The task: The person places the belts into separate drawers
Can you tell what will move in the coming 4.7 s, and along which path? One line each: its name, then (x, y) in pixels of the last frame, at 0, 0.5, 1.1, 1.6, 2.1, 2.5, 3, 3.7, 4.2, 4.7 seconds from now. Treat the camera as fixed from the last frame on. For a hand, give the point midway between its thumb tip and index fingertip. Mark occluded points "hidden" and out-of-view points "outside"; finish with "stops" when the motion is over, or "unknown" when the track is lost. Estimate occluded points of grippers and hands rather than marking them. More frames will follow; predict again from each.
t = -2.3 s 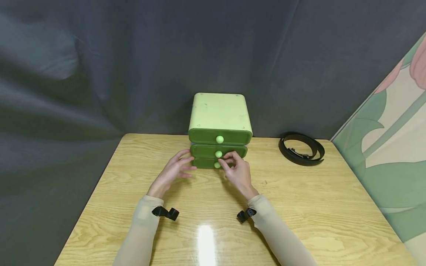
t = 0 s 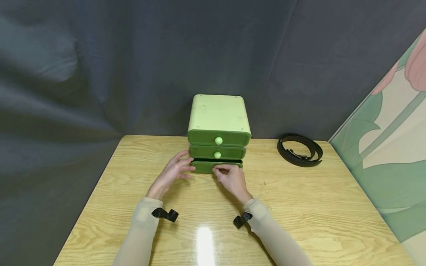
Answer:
green drawer with round knob: (215, 168) (216, 169) (216, 172) (217, 174) (217, 174) (217, 175) (217, 178) stops
left hand: (195, 154) (193, 156) (195, 162) (196, 164) stops
right hand: (217, 168) (219, 174) (219, 179) (219, 181) (219, 183) (219, 185) (219, 189) (219, 194) (220, 195) (235, 188)

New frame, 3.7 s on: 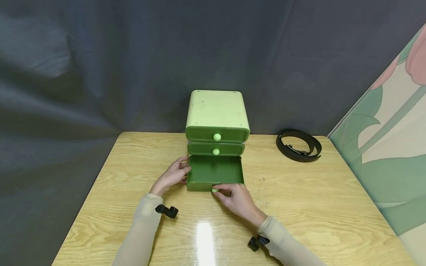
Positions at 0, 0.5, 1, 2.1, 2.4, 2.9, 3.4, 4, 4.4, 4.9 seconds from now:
right hand: (218, 191) (219, 192) (234, 185) (265, 166) (271, 162) (284, 156) (291, 151) (298, 149) (296, 151) (296, 153)

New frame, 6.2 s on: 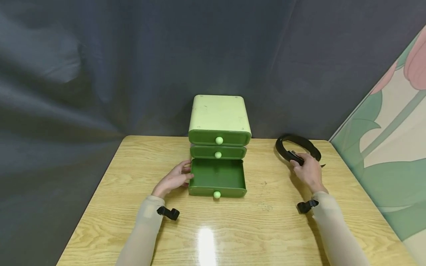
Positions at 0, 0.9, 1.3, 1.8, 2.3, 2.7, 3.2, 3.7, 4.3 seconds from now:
coiled black belt: (298, 150) (295, 149) (294, 155) (289, 158) (284, 164) (277, 167) (265, 174) (257, 178) (248, 180)
right hand: (298, 157) (296, 161) (295, 166) (292, 171) (288, 178) (282, 183) (273, 190) (265, 195) (258, 197)

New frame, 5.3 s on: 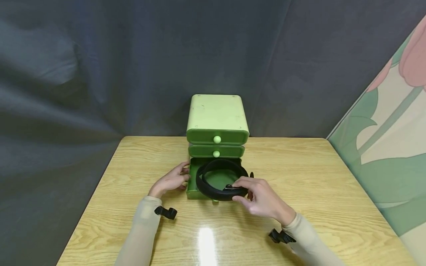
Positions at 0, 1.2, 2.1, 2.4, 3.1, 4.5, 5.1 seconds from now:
coiled black belt: (223, 180) (219, 175) (216, 173) stops
right hand: (237, 193) (229, 184) (227, 180) (226, 180) (221, 185) (225, 181) (226, 186)

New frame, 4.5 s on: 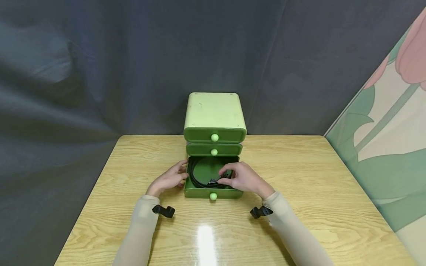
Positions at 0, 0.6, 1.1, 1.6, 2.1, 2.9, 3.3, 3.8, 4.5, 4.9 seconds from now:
right hand: (223, 180) (223, 184) (218, 200) (216, 202) (215, 199) (216, 196) (216, 193) (216, 191) (216, 185) (217, 182)

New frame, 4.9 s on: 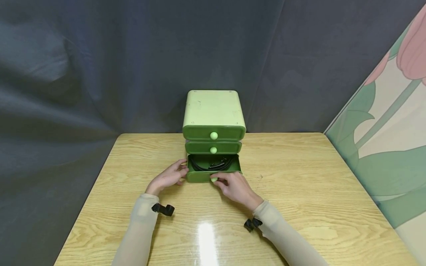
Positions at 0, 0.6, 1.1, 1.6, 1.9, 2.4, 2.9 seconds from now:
green drawer with round knob: (214, 171) (213, 169) (213, 167) (213, 165) (213, 164) (213, 162) (212, 160)
right hand: (216, 180) (216, 176) (216, 172) (215, 170) (215, 168) (215, 165) (215, 163)

